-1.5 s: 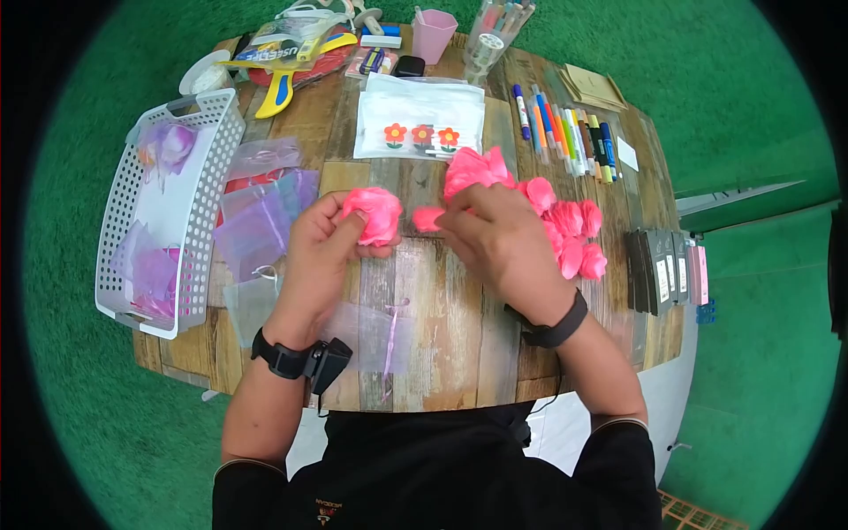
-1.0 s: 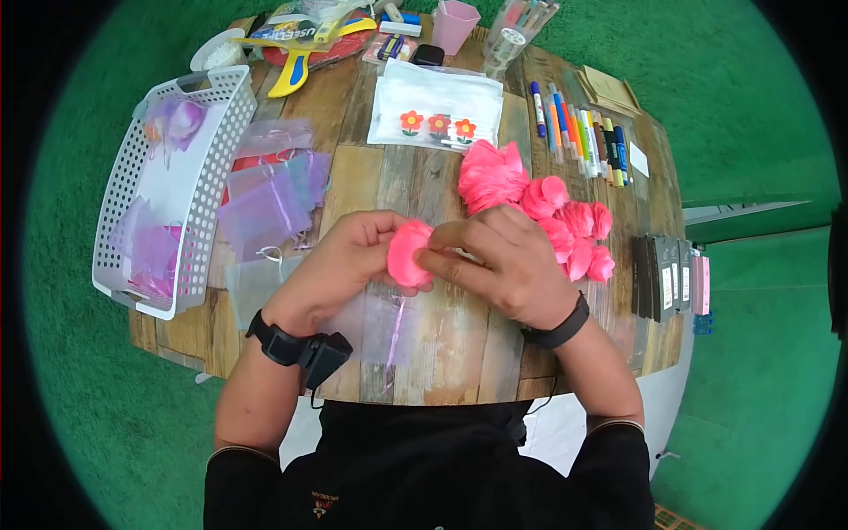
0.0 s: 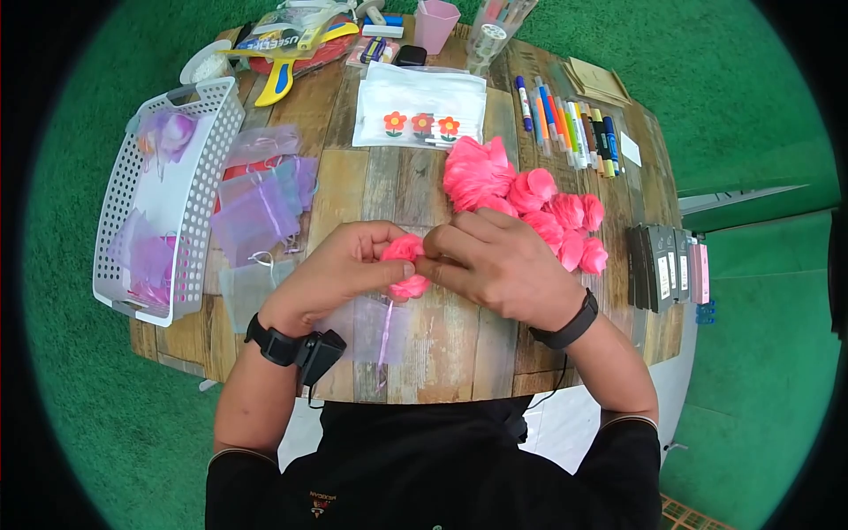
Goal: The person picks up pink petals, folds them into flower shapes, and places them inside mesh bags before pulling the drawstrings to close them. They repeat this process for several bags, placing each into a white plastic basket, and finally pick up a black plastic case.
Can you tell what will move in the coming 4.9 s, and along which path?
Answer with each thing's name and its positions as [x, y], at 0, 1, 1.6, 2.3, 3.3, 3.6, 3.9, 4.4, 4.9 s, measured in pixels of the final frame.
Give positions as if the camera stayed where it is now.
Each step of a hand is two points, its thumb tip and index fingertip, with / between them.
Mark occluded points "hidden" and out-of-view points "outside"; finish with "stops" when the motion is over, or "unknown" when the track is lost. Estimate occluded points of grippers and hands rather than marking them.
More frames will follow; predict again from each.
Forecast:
pink petal bunch: [405, 265] [411, 237] [420, 226] [426, 228] [443, 247] [450, 246] [462, 243] [453, 259] [433, 287]
lilac mesh drawstring bag: [368, 329] [368, 329] [368, 329] [368, 329] [368, 329] [368, 329] [387, 297] [398, 307] [398, 313]
left hand: [411, 269]/[422, 256] [400, 249]/[406, 216] [408, 235]/[410, 219] [412, 233]/[411, 220] [370, 336]/[384, 286] [370, 309]/[388, 255] [387, 293]/[420, 280] [386, 280]/[401, 269] [397, 291]/[416, 281]
right hand: [447, 278]/[438, 267] [417, 248]/[418, 222] [426, 237]/[421, 218] [435, 245]/[434, 218] [451, 255]/[446, 240] [460, 251]/[450, 237] [473, 249]/[463, 230] [465, 265]/[444, 245] [445, 291]/[426, 280]

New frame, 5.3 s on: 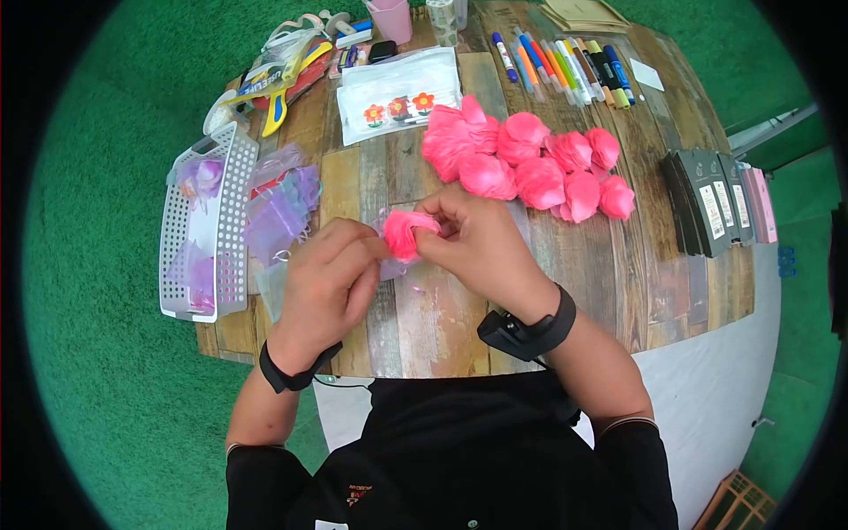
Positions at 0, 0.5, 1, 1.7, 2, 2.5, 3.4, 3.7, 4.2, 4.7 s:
pink petal bunch: [407, 233] [411, 224] [408, 227] [402, 232] [401, 235] [412, 233] [405, 200] [419, 188] [430, 180] [429, 191]
lilac mesh drawstring bag: [391, 265] [402, 261] [397, 265] [381, 245] [379, 230] [387, 200] [370, 192] [376, 172] [387, 182] [386, 188]
left hand: [367, 260]/[380, 254] [375, 263]/[379, 255] [380, 258]/[385, 247] [373, 247]/[362, 235] [370, 236]/[365, 231] [391, 228]/[383, 226] [422, 240]/[418, 234] [431, 245]/[414, 233] [448, 239]/[441, 239] [399, 228]/[375, 200]
right hand: [414, 237]/[417, 223] [420, 228]/[419, 217] [419, 235]/[418, 214] [418, 240]/[419, 219] [417, 241]/[417, 218] [423, 238]/[419, 207] [420, 209]/[427, 192] [429, 196]/[436, 185] [440, 189]/[446, 178] [434, 197]/[446, 184]

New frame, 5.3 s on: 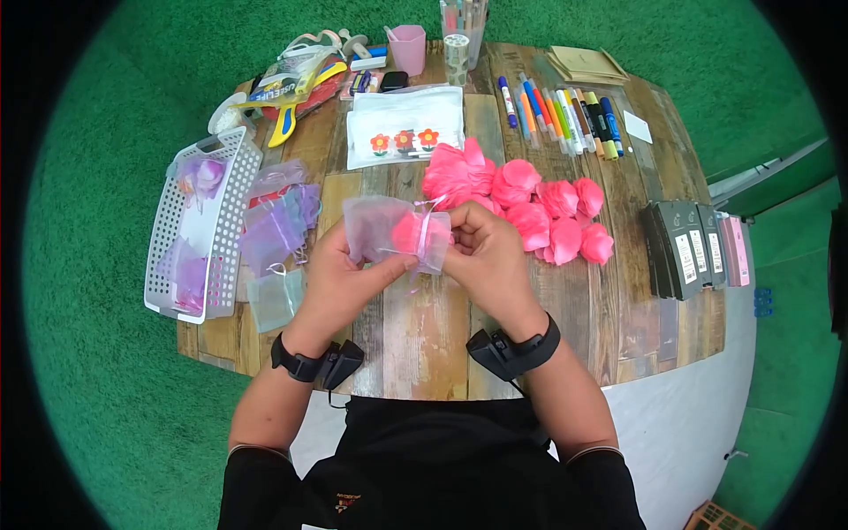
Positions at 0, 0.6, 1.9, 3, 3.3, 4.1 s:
pink petal bunch: [420, 235] [417, 231] [404, 254] [444, 217] [446, 216] [410, 245]
lilac mesh drawstring bag: [395, 232] [388, 232] [412, 263] [423, 210] [425, 208] [418, 247]
left hand: [411, 262]/[399, 214] [402, 245]/[397, 220] [425, 253]/[426, 244] [453, 258]/[458, 246] [454, 260]/[459, 249] [419, 252]/[423, 232]
right hand: [422, 242]/[433, 233] [421, 242]/[425, 225] [422, 257]/[425, 243] [454, 220]/[458, 203] [459, 220]/[458, 205] [420, 255]/[429, 238]

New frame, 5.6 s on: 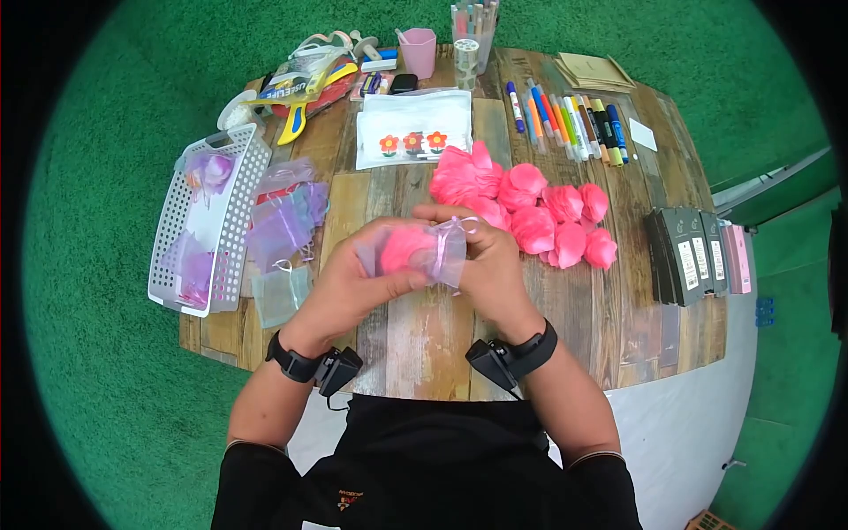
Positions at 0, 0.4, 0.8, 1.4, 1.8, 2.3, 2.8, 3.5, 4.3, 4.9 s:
pink petal bunch: [408, 250] [414, 254] [415, 251] [410, 254] [407, 255] [408, 251] [409, 248] [399, 254] [413, 272] [402, 275]
lilac mesh drawstring bag: [412, 252] [413, 252] [417, 253] [416, 254] [420, 254] [429, 259] [420, 248] [405, 245] [408, 259] [404, 262]
left hand: [426, 276]/[427, 229] [400, 263]/[397, 216] [419, 274]/[413, 250] [408, 269]/[406, 245] [424, 267]/[420, 240] [430, 257]/[436, 246] [417, 274]/[418, 235] [396, 251]/[398, 240] [423, 265]/[423, 242] [423, 270]/[425, 253]
right hand: [418, 258]/[418, 230] [423, 258]/[430, 240] [429, 258]/[440, 246] [440, 262]/[439, 243] [439, 262]/[438, 245] [420, 272]/[421, 259] [435, 256]/[439, 247] [423, 263]/[427, 239] [434, 243]/[438, 236] [432, 247]/[436, 240]

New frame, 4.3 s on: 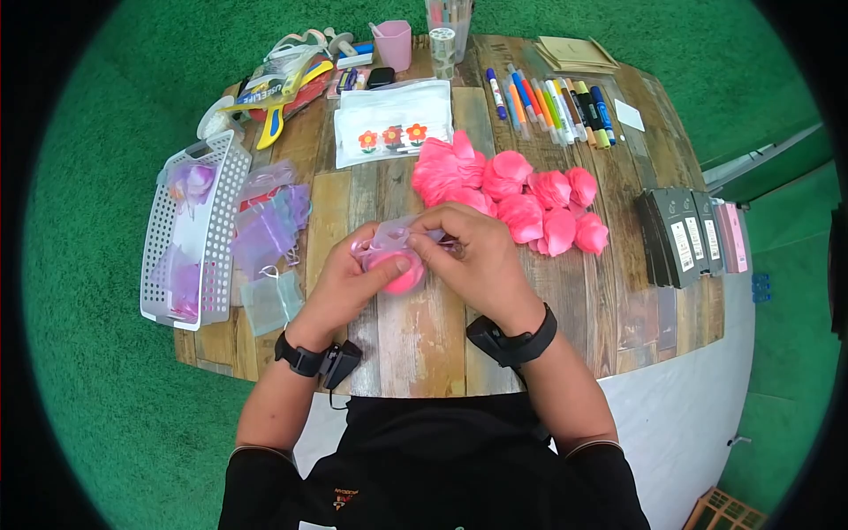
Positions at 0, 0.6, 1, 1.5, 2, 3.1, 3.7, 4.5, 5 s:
pink petal bunch: [398, 270] [387, 274] [395, 276] [391, 267] [370, 271] [404, 276] [405, 284] [254, 220] [194, 173]
lilac mesh drawstring bag: [392, 257] [389, 261] [390, 262] [394, 255] [372, 260] [412, 270] [407, 283] [248, 211] [192, 170]
left hand: [408, 262]/[407, 238] [409, 267]/[410, 249] [407, 270]/[412, 250] [362, 232]/[380, 224] [333, 238]/[348, 235] [401, 302]/[420, 246] [402, 321]/[416, 263] [225, 205]/[226, 192] [181, 164]/[179, 167]
right hand: [417, 239]/[421, 232] [415, 244]/[419, 236] [414, 246]/[416, 237] [413, 246]/[413, 222] [425, 245]/[422, 226] [444, 249]/[445, 232] [427, 267]/[433, 253] [418, 282]/[416, 246] [423, 295]/[419, 279]

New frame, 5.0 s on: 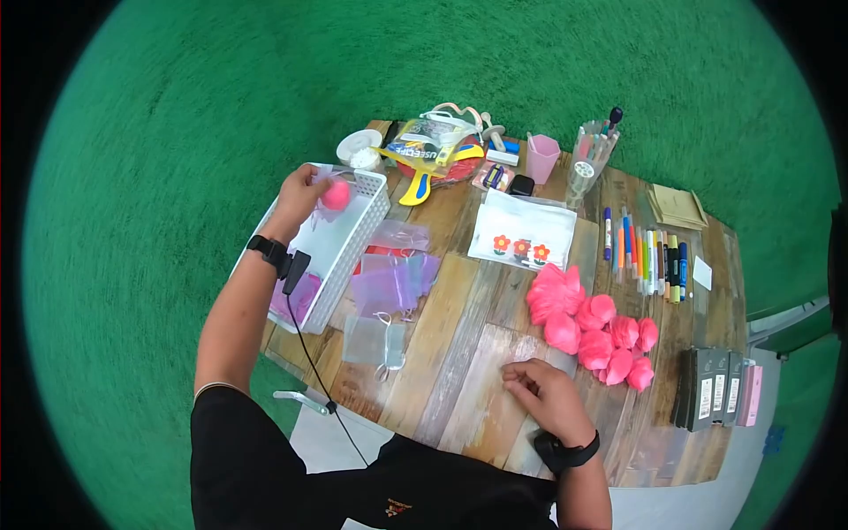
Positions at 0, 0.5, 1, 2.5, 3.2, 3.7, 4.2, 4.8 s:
pink petal bunch: [335, 195] [346, 203] [343, 200] [372, 216] stops
lilac mesh drawstring bag: [334, 191] [344, 200] [341, 199] [368, 214] stops
pink petal bunch: [640, 374] [640, 374] [640, 374] [640, 374] [639, 373] [643, 376] [583, 387] [544, 343]
left hand: [330, 183]/[324, 183] [336, 194]/[328, 190] [334, 190]/[320, 189] [555, 364]/[555, 361] [550, 359]/[548, 358] [551, 361]/[550, 361] [563, 403]/[591, 359] [541, 352]/[558, 324]
right hand: [510, 386]/[510, 373] [513, 379]/[512, 369] [513, 379]/[513, 370] [662, 385]/[662, 378] [640, 377]/[649, 370] [643, 379]/[652, 376] [588, 396]/[599, 379] [547, 344]/[550, 336]

